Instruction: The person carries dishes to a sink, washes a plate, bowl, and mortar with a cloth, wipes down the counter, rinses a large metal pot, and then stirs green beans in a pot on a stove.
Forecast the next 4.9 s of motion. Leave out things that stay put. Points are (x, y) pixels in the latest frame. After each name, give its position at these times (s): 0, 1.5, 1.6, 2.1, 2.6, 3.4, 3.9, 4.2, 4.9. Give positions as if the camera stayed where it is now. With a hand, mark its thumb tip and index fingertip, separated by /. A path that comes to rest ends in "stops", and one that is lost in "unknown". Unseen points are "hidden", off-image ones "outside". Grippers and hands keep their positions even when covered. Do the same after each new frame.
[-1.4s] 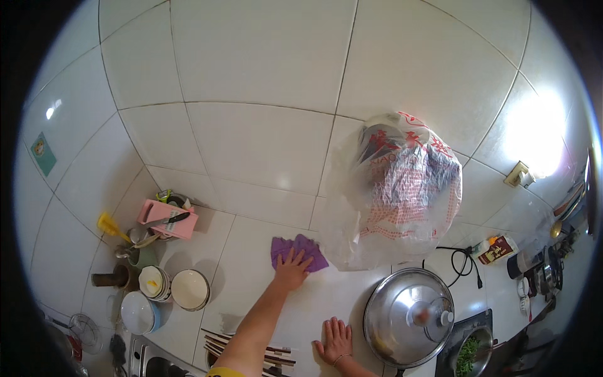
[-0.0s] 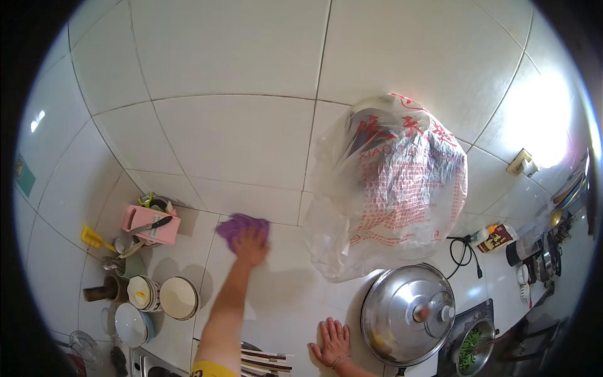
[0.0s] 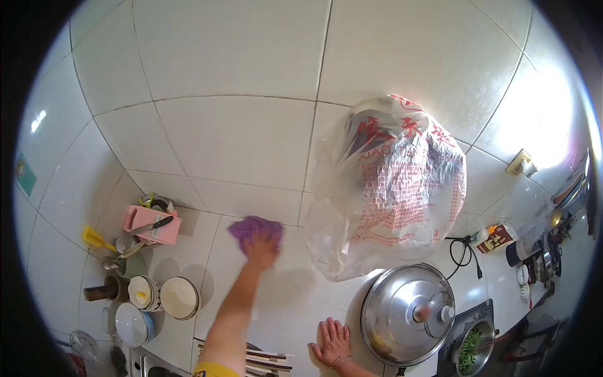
purple cloth: (255, 234) (228, 292) (226, 292) (181, 315) (174, 356) (186, 356) (192, 353) (217, 348) (228, 332)
metal basin with chopsticks and spoons: (256, 368) (256, 368) (256, 368) (256, 368) (256, 368) (256, 341) (272, 287) (267, 272) (267, 275)
left hand: (280, 250)/(276, 234) (238, 303)/(234, 302) (233, 300)/(231, 298) (161, 326)/(169, 315) (169, 365)/(167, 352) (187, 364)/(184, 355) (208, 363)/(199, 354) (240, 365)/(228, 350) (192, 320)/(183, 313)

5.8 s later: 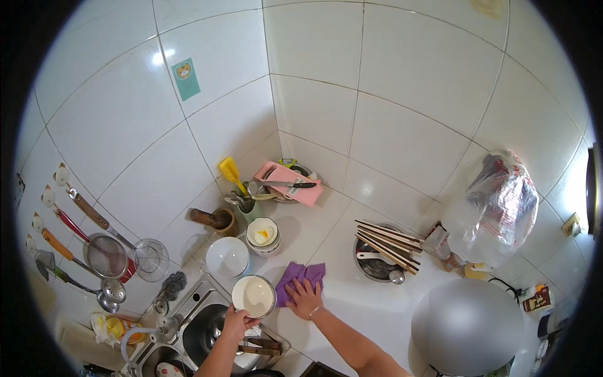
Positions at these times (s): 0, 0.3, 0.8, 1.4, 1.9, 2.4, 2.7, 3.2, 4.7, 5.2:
purple cloth: (300, 282) (301, 241) (331, 242) (341, 278) (342, 275) (282, 289) (258, 294) (311, 318) outside outside
cream bowls with dark rims: (253, 296) (259, 296) (290, 279) (301, 240) stops
left hand: (249, 313)/(244, 302) (252, 315)/(247, 306) (283, 296)/(278, 287) (298, 256)/(291, 248) (292, 264)/(280, 259) (235, 309)/(232, 302) (228, 317)/(226, 311) (236, 311)/(237, 309) (345, 367)/(343, 355) outside
right hand: (289, 302)/(289, 286) (290, 256)/(290, 243) (323, 262)/(326, 247) (331, 300)/(337, 284) (333, 297)/(339, 280) (271, 308)/(275, 291) (254, 316)/(254, 300) (310, 340)/(309, 325) outside outside

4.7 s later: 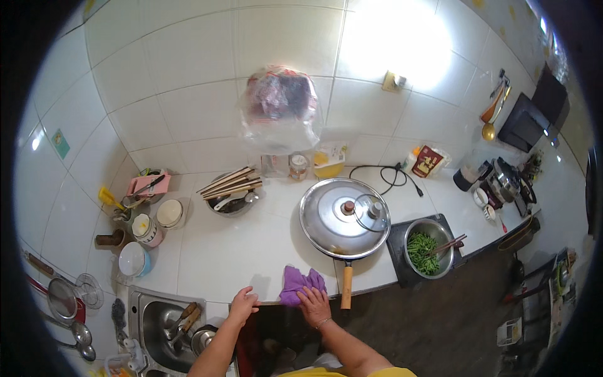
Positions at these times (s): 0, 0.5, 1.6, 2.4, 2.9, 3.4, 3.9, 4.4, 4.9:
purple cloth: (302, 285) (358, 283) (370, 276) (378, 291) (461, 266) (470, 239) stops
pair of brown chopsticks: (447, 246) (447, 246) (447, 246) (447, 246) (447, 246) (447, 246) (455, 239) (437, 246) (438, 269)
left hand: (256, 295)/(252, 288) (303, 302)/(296, 294) (328, 315)/(324, 311) (351, 282)/(347, 275) (394, 282)/(390, 281) (403, 279)/(400, 281) (408, 276)/(403, 276) (404, 275)/(392, 265) (403, 278)/(391, 267)
right hand: (302, 304)/(300, 293) (356, 298)/(353, 288) (366, 293)/(369, 278) (385, 299)/(381, 290) (464, 274)/(466, 265) (448, 258)/(448, 247) (459, 235)/(455, 235) (442, 245)/(437, 244) (444, 275)/(442, 270)

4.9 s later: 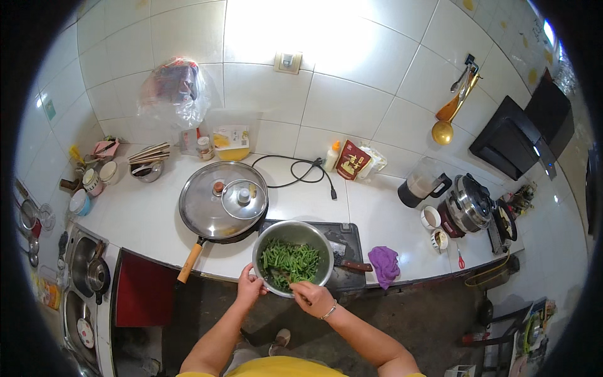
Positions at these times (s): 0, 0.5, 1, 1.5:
pair of brown chopsticks: (290, 285) (332, 266) (318, 283) (286, 281)
right hand: (298, 294)/(295, 288) (335, 263)/(332, 263) (336, 273)/(329, 277) (291, 279)/(287, 277)

